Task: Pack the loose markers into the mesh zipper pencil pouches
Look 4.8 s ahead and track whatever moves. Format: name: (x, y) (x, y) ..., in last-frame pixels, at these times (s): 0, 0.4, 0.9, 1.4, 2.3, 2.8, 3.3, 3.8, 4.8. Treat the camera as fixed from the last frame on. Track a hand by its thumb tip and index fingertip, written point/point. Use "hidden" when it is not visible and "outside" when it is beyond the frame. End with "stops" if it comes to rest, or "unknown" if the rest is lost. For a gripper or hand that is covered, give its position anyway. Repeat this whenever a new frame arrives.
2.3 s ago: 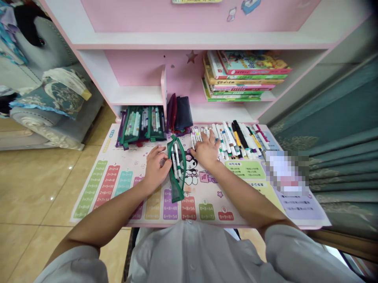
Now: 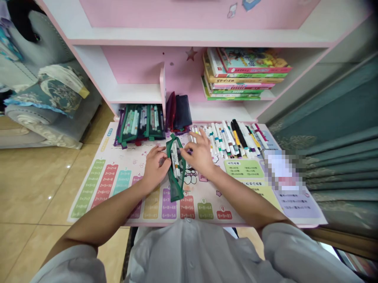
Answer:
green mesh zipper pouch: (176, 167) (176, 167) (176, 168) (176, 167) (175, 168) (175, 168) (174, 169) (172, 178) (174, 164)
slim white marker: (192, 137) (192, 137) (192, 140) (191, 133) (175, 157) hidden hidden hidden hidden
left hand: (167, 159)/(167, 162) (167, 159)/(167, 162) (168, 159)/(167, 162) (167, 159)/(167, 162) (167, 159)/(167, 162) (167, 160)/(166, 163) (168, 160)/(168, 163) (169, 167)/(171, 171) (160, 174)/(157, 172)
right hand: (182, 149)/(185, 154) (194, 144)/(195, 146) (191, 147)/(194, 147) (191, 148)/(192, 153) (175, 170)/(178, 172) (185, 166)/(180, 167) (185, 162)/(183, 166) (179, 166)/(178, 172) (187, 158)/(188, 166)

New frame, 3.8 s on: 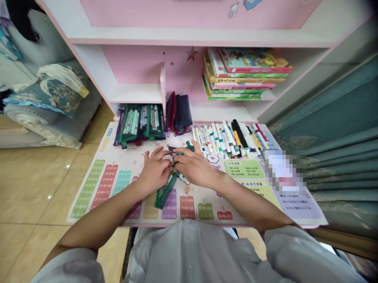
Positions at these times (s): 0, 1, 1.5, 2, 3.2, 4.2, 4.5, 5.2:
green mesh zipper pouch: (172, 178) (174, 164) (173, 157) (179, 159) stops
left hand: (170, 167)/(171, 171) (160, 174)/(157, 172) (157, 165)/(155, 165) (153, 166)/(153, 169) stops
right hand: (180, 166)/(178, 172) (187, 158)/(189, 166) (179, 163)/(181, 164) (151, 173)/(159, 171) (160, 161)/(161, 168) (164, 161)/(165, 166) stops

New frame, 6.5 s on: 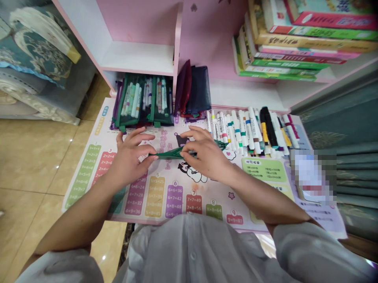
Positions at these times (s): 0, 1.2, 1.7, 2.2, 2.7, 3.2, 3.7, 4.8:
left hand: (157, 154)/(153, 158) (154, 152)/(152, 155) (153, 151)/(151, 154) (152, 150)/(150, 153) (152, 150)/(149, 153) (151, 149)/(148, 153) (150, 148)/(147, 152) (147, 147)/(146, 151)
right hand: (183, 151)/(185, 159) (190, 149)/(191, 157) (194, 148)/(195, 156) (197, 149)/(199, 156) (201, 148)/(202, 155) (203, 148)/(206, 156) (206, 147)/(211, 155) (214, 147)/(219, 154)

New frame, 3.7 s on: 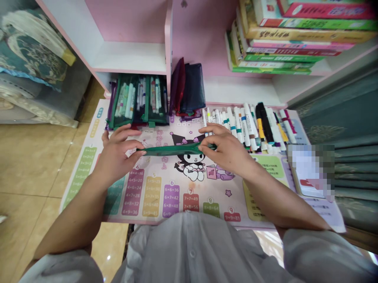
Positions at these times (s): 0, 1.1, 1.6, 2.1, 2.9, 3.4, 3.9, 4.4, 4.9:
green mesh zipper pouch: (177, 149) (176, 149) (176, 149) (176, 148) (177, 147) (177, 148) (180, 152) (181, 151) (121, 119)
left hand: (144, 149)/(142, 153) (141, 148)/(141, 152) (141, 148)/(140, 152) (140, 148)/(139, 152) (140, 148)/(139, 152) (142, 150)/(139, 154) (156, 161)/(154, 156) (145, 150)/(148, 152) (111, 127)/(108, 133)
right hand: (201, 146)/(206, 154) (209, 145)/(214, 153) (211, 144)/(215, 153) (214, 144)/(216, 152) (220, 142)/(222, 149) (220, 141)/(224, 148) (217, 142)/(218, 148) (215, 152)/(217, 149) (214, 154)/(218, 153)

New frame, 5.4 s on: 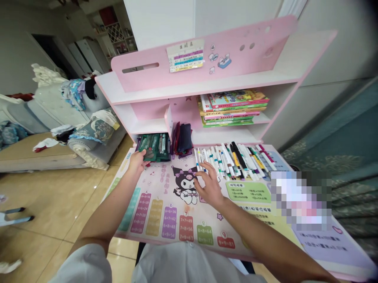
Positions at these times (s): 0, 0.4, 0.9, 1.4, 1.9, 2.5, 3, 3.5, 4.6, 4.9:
purple mesh zipper pouch: (174, 138) (174, 138) (174, 138) (174, 135) (185, 145) (189, 171) (180, 172) (181, 175) stops
right hand: (196, 178)/(195, 176) (195, 178)/(194, 177) (195, 179)/(194, 178) (196, 179)/(194, 178) (195, 181)/(190, 173) (190, 179)/(192, 180) (191, 178)/(195, 168) (197, 177)/(196, 172) (198, 186)/(197, 185) (198, 186)/(198, 185)

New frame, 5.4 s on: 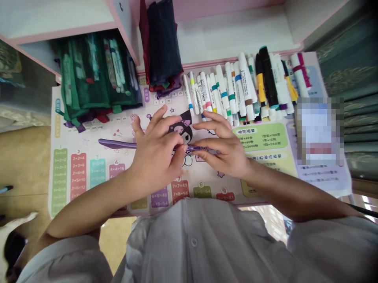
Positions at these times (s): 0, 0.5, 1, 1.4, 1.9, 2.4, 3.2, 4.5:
purple mesh zipper pouch: (158, 147) (159, 147) (161, 148) (162, 147) (164, 147) stops
left hand: (182, 145)/(179, 152) (178, 145)/(175, 153) (176, 145)/(174, 153) (174, 144)/(173, 152) (172, 143)/(169, 152) (169, 143)/(166, 152) (167, 142)/(164, 151) (159, 140)/(155, 150)
right hand: (194, 152)/(192, 151) (195, 151)/(194, 149) (196, 152)/(195, 149) (197, 150)/(196, 147) (199, 148)/(198, 145) (199, 147)/(199, 144) (199, 146)/(200, 144) (202, 143)/(203, 142)

